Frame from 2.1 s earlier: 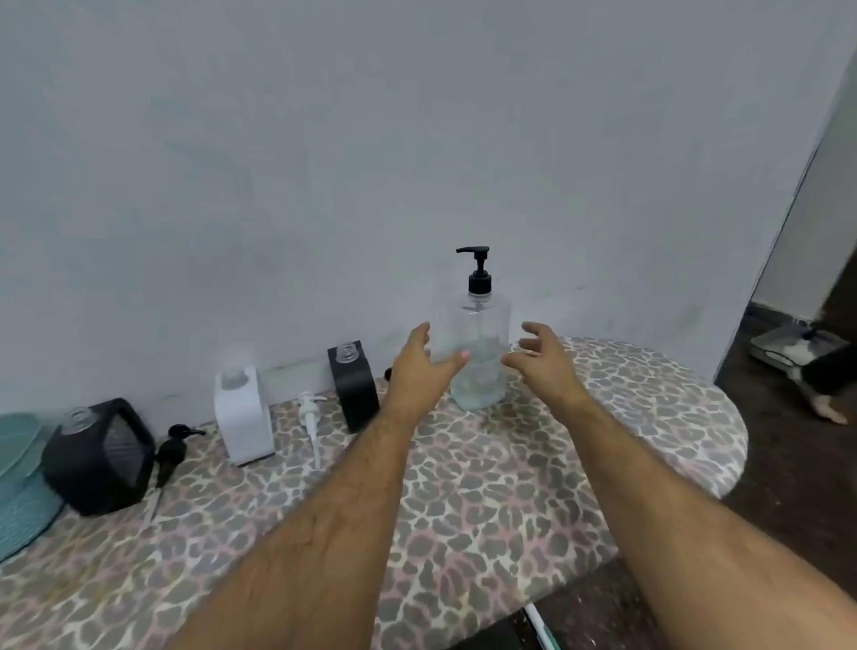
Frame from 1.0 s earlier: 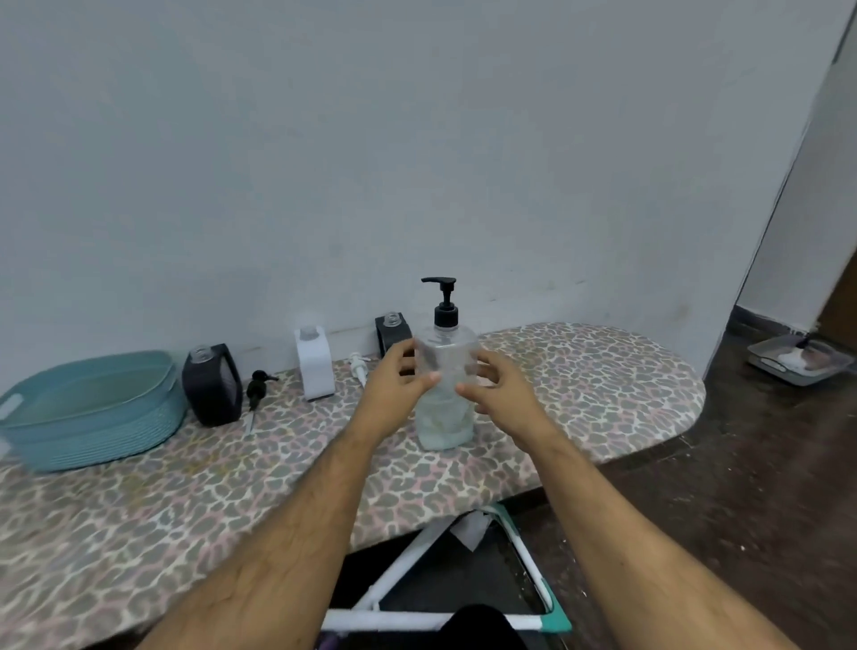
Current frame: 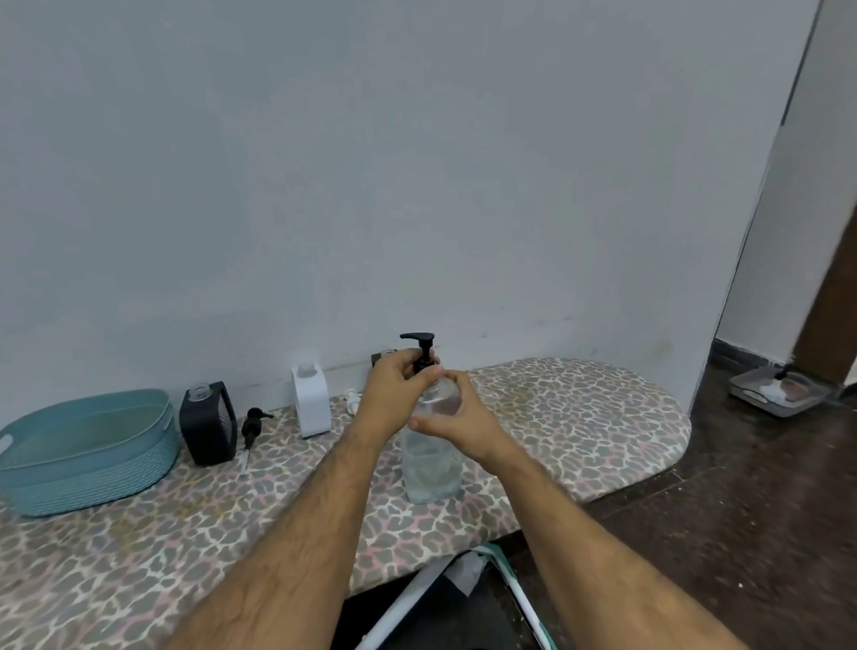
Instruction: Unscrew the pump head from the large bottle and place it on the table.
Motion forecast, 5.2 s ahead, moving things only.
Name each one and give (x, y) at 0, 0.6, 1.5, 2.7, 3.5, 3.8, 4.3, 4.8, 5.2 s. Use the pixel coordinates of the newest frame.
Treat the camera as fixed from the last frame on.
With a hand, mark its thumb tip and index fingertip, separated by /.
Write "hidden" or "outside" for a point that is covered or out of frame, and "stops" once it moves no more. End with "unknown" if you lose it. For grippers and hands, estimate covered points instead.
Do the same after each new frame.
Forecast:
black pump head with long tube: (424, 359) (424, 361) (426, 360) (427, 362) (425, 354) (432, 327) (437, 244) (438, 247) (446, 245)
left hand: (437, 368)/(440, 360) (445, 363)/(426, 352) (447, 368)/(436, 347) (404, 376)/(401, 356) (414, 400)/(399, 371) stops
right hand: (410, 420)/(431, 378) (398, 422)/(431, 378) (404, 415)/(435, 375) (409, 423)/(437, 379) (406, 366)/(424, 356) (421, 338)/(422, 336) (430, 257)/(428, 252) (431, 259)/(430, 252) (438, 255)/(436, 248)

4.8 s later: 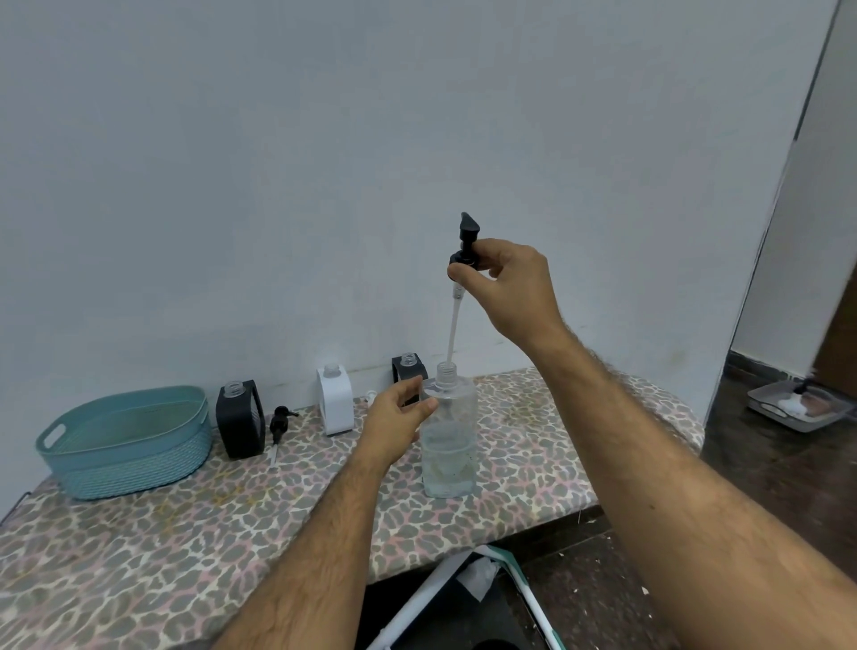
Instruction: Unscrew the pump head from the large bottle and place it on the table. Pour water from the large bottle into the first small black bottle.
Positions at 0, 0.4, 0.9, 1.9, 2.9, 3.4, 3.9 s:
large clear plastic bottle: (449, 437) (448, 437) (448, 437) (448, 433) (448, 436) (484, 422) (492, 424)
black pump head with long tube: (465, 256) (472, 254) (530, 193) (528, 419) (532, 432) stops
left hand: (434, 398)/(418, 374) (433, 398)/(417, 374) (433, 399)/(417, 376) (432, 400)/(417, 374) (437, 435)/(418, 410) (474, 428)/(461, 400) (473, 427)/(449, 397)
right hand: (457, 267)/(455, 260) (463, 263)/(461, 257) (518, 196)/(516, 200) (524, 424)/(527, 423) (453, 452)/(458, 405) (490, 437)/(494, 392) (485, 412)/(508, 371)

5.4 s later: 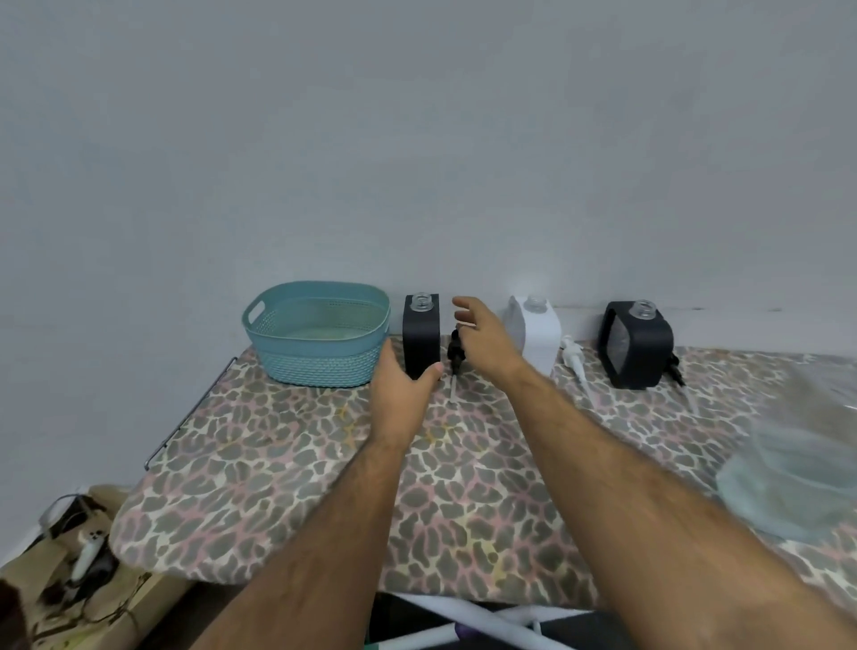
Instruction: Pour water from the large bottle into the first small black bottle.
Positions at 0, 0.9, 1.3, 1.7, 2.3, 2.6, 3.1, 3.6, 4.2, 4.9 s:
large clear plastic bottle: (801, 456) (801, 456) (801, 456) (801, 456) (801, 456) (801, 456) (814, 448) (791, 447) (650, 459) (612, 470)
small black square bottle: (420, 334) (417, 337) (449, 405) (478, 461) (478, 456) (478, 454) (479, 456) (479, 455) (482, 459) (478, 463)
left hand: (445, 362)/(397, 333) (435, 365)/(413, 337) (446, 440)/(427, 389) (472, 500)/(449, 439) (492, 486)/(458, 442) (494, 488)/(454, 443) (497, 492)/(455, 444) (498, 493)/(453, 436) (501, 497)/(449, 436) (496, 495)/(439, 432)
right hand: (468, 333)/(454, 301) (459, 331)/(443, 298) (519, 403)/(482, 360) (550, 469)/(511, 420) (582, 458)/(582, 407) (720, 469)/(735, 449) (807, 496)/outside (765, 487)/(823, 414) (639, 505)/(678, 384) (599, 515)/(582, 369)

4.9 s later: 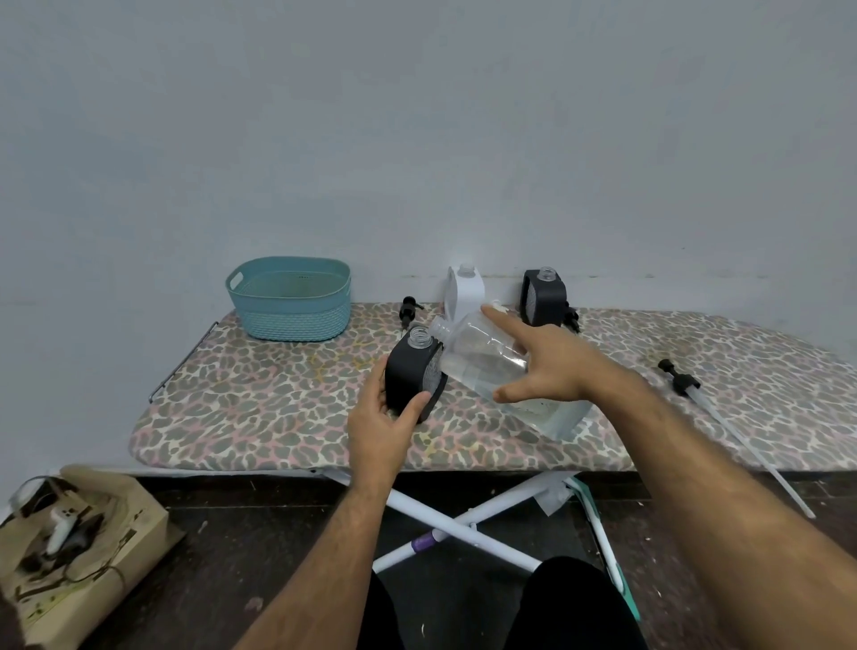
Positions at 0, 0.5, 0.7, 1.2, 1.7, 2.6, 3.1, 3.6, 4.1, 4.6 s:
large clear plastic bottle: (509, 375) (509, 369) (511, 367) (512, 361) (512, 357) (513, 354) stops
right hand: (493, 395)/(484, 301) (491, 389)/(480, 298) (492, 387)/(478, 297) (494, 380)/(472, 295) (493, 376)/(469, 291) stops

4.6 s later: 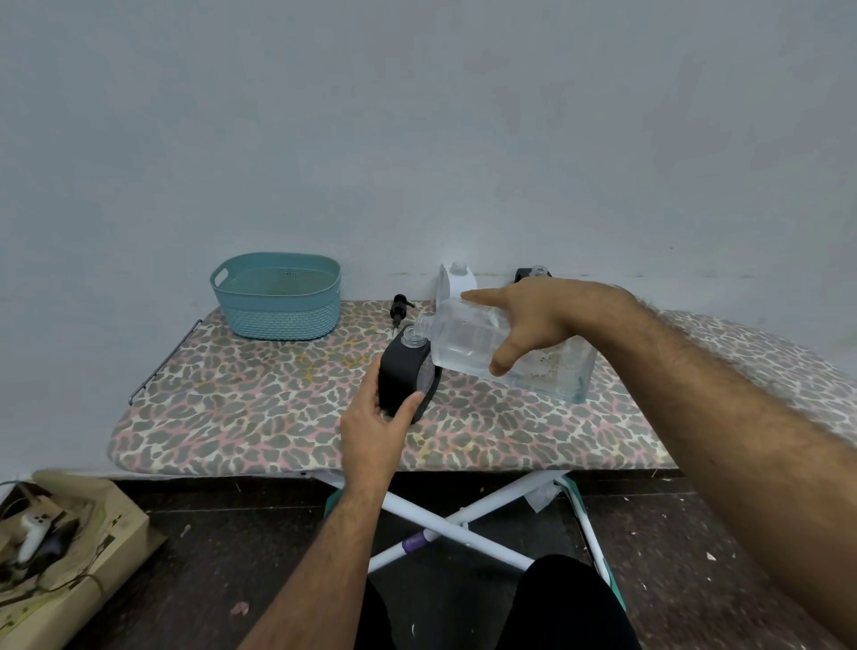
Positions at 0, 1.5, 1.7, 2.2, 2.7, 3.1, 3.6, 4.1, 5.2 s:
large clear plastic bottle: (508, 348) (507, 348) (507, 349) (505, 369) (536, 346) (560, 342) stops
small black square bottle: (407, 373) (407, 373) (408, 373) (407, 373) (410, 373) (409, 372) (409, 372) (409, 372) (295, 373)
left hand: (419, 392)/(379, 355) (420, 393)/(379, 354) (420, 393)/(379, 354) (420, 393)/(379, 353) (420, 392)/(382, 353) (421, 393)/(380, 354) (420, 393)/(380, 354) (422, 395)/(383, 353) (298, 397)/(264, 366)
right hand: (493, 373)/(462, 293) (492, 372)/(462, 291) (493, 375)/(463, 293) (490, 390)/(476, 302) (513, 363)/(547, 311) (526, 346)/(586, 321) (522, 358)/(588, 324) (509, 348)/(509, 345) (327, 361)/(311, 333)

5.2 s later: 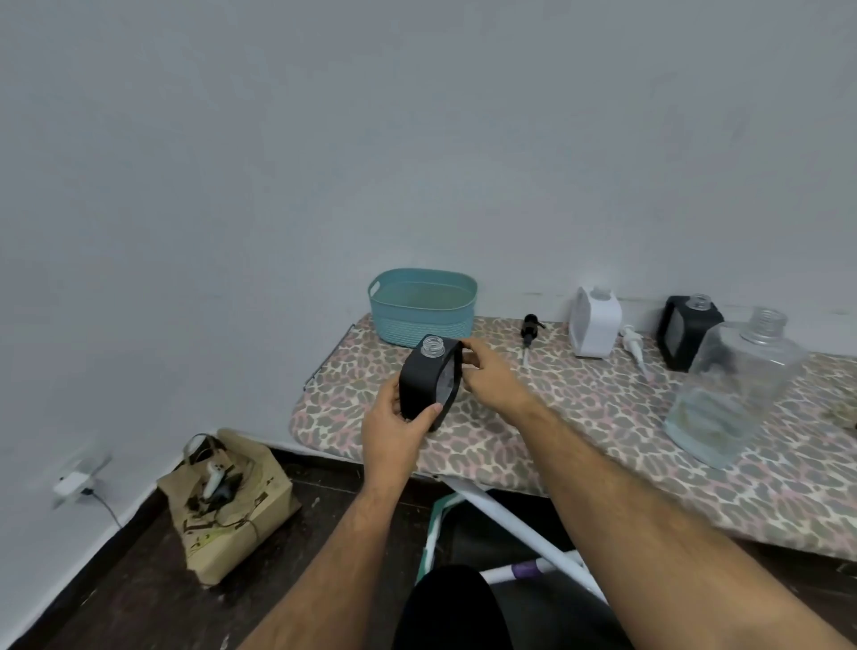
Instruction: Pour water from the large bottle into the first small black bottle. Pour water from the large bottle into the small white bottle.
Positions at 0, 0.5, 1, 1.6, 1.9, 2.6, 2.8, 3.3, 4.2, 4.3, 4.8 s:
small black square bottle: (431, 381) (397, 380) (410, 387) stops
small white square bottle: (595, 322) (595, 322) (595, 322) (595, 322) (595, 322) (595, 322) (595, 322) (599, 316) (567, 358) (562, 369) (564, 396)
left hand: (440, 405)/(413, 372) (401, 403)/(373, 372) (415, 413)/(385, 375) (418, 406)/(373, 374) (483, 410)/(474, 388) (579, 351)/(553, 334) (580, 322)/(554, 312) (615, 325)/(585, 304) (575, 354)/(554, 326) (565, 368)/(548, 338) (558, 404)/(546, 366)
right hand: (463, 373)/(450, 346) (426, 372)/(414, 344) (444, 382)/(429, 350) (464, 389)/(459, 345) (511, 380)/(505, 350) (623, 356)/(630, 338) (625, 334)/(625, 327) (652, 305)/(596, 311) (607, 357)/(605, 351) (608, 377)/(616, 355) (606, 403)/(601, 378)

